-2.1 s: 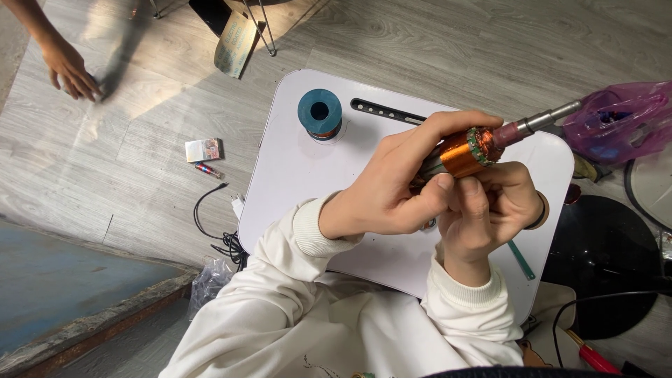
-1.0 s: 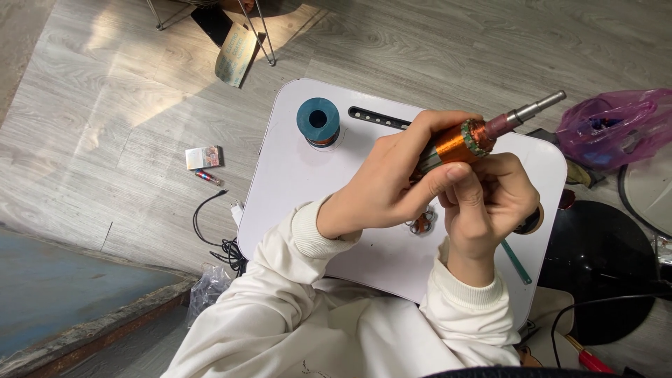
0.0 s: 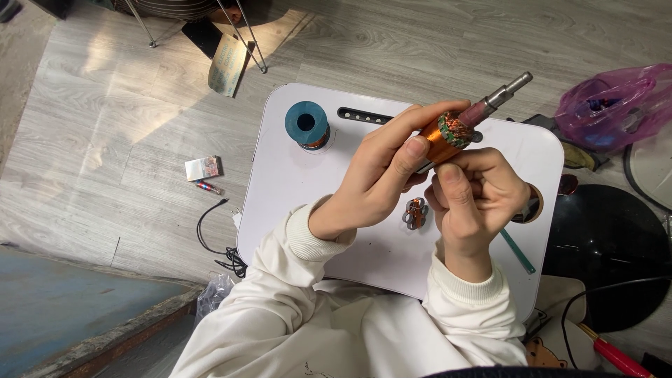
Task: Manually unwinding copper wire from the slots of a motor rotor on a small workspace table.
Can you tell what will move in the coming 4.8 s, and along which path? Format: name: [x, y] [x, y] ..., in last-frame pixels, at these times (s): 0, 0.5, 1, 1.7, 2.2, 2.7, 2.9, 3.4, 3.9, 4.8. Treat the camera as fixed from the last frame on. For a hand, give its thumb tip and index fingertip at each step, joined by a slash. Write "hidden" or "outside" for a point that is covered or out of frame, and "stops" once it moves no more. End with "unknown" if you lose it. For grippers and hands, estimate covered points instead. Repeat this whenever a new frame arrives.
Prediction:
small metal-ring bobbin wrapped with copper wire: [415, 213] [409, 210] [409, 212] [413, 207] [413, 210] [402, 209] [398, 203] [404, 208] [404, 208] hidden
left hand: [420, 139]/[460, 106] [415, 160]/[455, 111] [425, 166]/[450, 113] [426, 149]/[460, 99] [427, 146]/[455, 100] [425, 143]/[455, 101] [426, 147]/[459, 107] [426, 140]/[461, 103] [432, 147]/[460, 101] [438, 147]/[462, 100]
right hand: [450, 166]/[448, 176] [448, 168]/[450, 175] [445, 168]/[447, 175] [459, 155]/[459, 166] [450, 159]/[452, 171] [454, 158]/[453, 169] [454, 157]/[453, 170] [455, 159]/[456, 172] [454, 158]/[454, 173] [457, 152]/[455, 170]

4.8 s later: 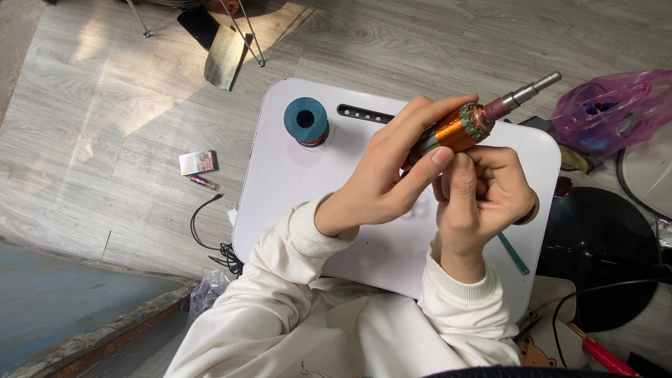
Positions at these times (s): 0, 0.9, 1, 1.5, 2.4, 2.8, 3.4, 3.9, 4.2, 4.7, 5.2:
motor rotor with copper winding and steel shaft: [469, 125] [468, 131] [466, 131] [478, 126] [461, 129] [461, 128] [461, 127] [460, 137] [465, 135] [470, 133] [463, 135]
small metal-ring bobbin wrapped with copper wire: hidden [400, 203] [400, 202] hidden hidden hidden hidden hidden hidden hidden [403, 219]
left hand: [445, 149]/[470, 101] [438, 149]/[472, 110] [437, 153]/[470, 110] [450, 156]/[468, 100] [455, 173]/[468, 104] [451, 166]/[466, 99] [450, 168]/[464, 99] [452, 173]/[463, 113] [452, 168]/[457, 111] [437, 148]/[473, 108] [444, 163]/[464, 111]

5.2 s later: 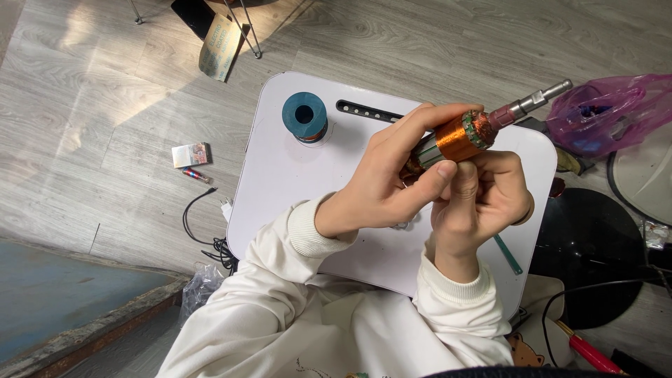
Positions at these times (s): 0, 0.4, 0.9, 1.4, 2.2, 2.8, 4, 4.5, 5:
motor rotor with copper winding and steel shaft: [470, 133] [467, 132] [484, 140] [489, 147] [494, 152] [463, 125] [475, 127] [473, 133] [462, 138]
left hand: [451, 162]/[471, 109] [457, 164]/[463, 107] [458, 161]/[475, 116] [452, 158]/[475, 124] [447, 153]/[486, 132] [452, 152]/[449, 102] [451, 148]/[473, 112] [449, 161]/[471, 114] [443, 163]/[456, 122]
right hand: [466, 161]/[461, 167] [466, 159]/[464, 155] [481, 165]/[510, 114] [474, 168]/[490, 129] [479, 157]/[504, 140] [469, 153]/[468, 127] [465, 155]/[466, 165] [462, 159]/[465, 167] [452, 163]/[458, 167]

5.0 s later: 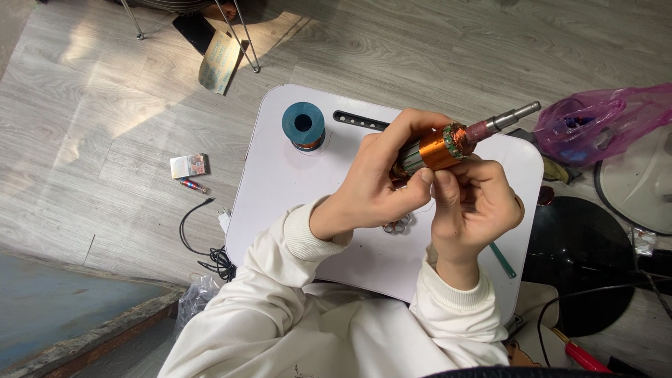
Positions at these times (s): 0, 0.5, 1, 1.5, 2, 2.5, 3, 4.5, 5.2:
motor rotor with copper winding and steel shaft: [452, 144] [463, 141] [467, 134] [464, 136] [455, 140] [466, 142] [462, 140] [461, 137] [467, 156]
left hand: [435, 167]/[446, 129] [438, 161]/[464, 126] [432, 148]/[464, 110] [440, 161]/[464, 113] [439, 163]/[467, 111] [440, 162]/[470, 115] [437, 169]/[464, 125] [450, 158]/[449, 111] [447, 156]/[461, 126]
right hand: [444, 168]/[449, 172] [452, 166]/[454, 174] [457, 164]/[458, 170] [456, 165]/[454, 169] [445, 159]/[440, 172] [456, 161]/[451, 175] [457, 170]/[459, 177] [499, 165]/[545, 145] [457, 175]/[480, 149]

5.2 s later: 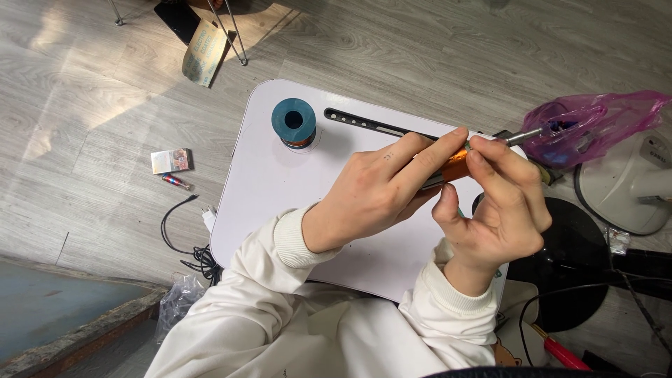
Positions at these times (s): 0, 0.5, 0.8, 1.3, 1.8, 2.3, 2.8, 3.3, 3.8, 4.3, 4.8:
motor rotor with copper winding and steel shaft: [462, 162] [462, 163] [464, 164] [463, 164] [464, 170] [466, 174] [462, 170] [469, 161] [441, 131] [456, 140] [448, 150]
left hand: [440, 161]/[457, 132] [439, 158]/[461, 134] [439, 162]/[462, 134] [438, 161]/[462, 135] [434, 164]/[465, 143] [453, 186]/[468, 147] [436, 164]/[464, 144] [454, 167]/[463, 134] [437, 157]/[436, 111] [430, 158]/[460, 118] [421, 165]/[453, 129]
right hand: [452, 182]/[476, 155] [452, 179]/[477, 156] [452, 178]/[477, 160] [452, 178]/[478, 160] [450, 186]/[481, 163] [447, 191]/[484, 174] [449, 187]/[477, 168] [460, 179]/[505, 156] [445, 165]/[443, 156] [447, 167]/[450, 166] [442, 175]/[448, 170]

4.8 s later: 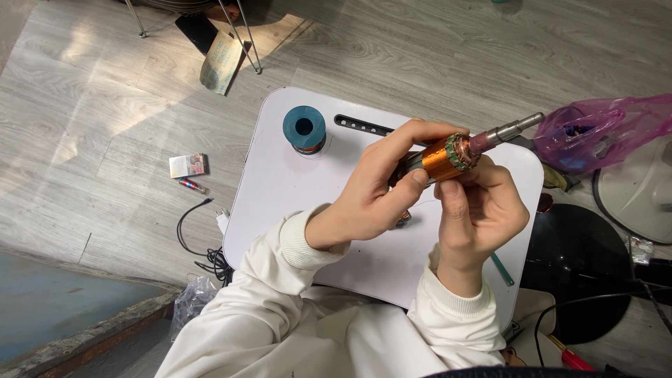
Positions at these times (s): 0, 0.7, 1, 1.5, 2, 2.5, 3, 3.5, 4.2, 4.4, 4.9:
motor rotor with copper winding and steel shaft: [454, 154] [478, 150] [462, 154] [462, 153] [465, 156] [470, 158] [463, 153] [458, 159] [468, 157] [459, 161] [456, 164]
small metal-ring bobbin wrapped with copper wire: [400, 216] [404, 218] [406, 219] [407, 224] [407, 230] stops
left hand: [426, 169]/[459, 134] [439, 171]/[470, 125] [436, 174]/[465, 132] [434, 173]/[464, 131] [439, 171]/[471, 134] [438, 171]/[476, 138] [440, 176]/[469, 131] [430, 179]/[465, 136] [440, 182]/[471, 130] [436, 184]/[465, 137] [436, 178]/[463, 142]
right hand: [449, 180]/[456, 175] [461, 176]/[465, 183] [448, 177]/[455, 185] [449, 176]/[457, 184] [457, 184]/[461, 189] [460, 184]/[461, 190] [456, 180]/[459, 190] [458, 189]/[460, 193] [460, 185]/[460, 189] [448, 188]/[450, 191] [448, 188]/[449, 195]

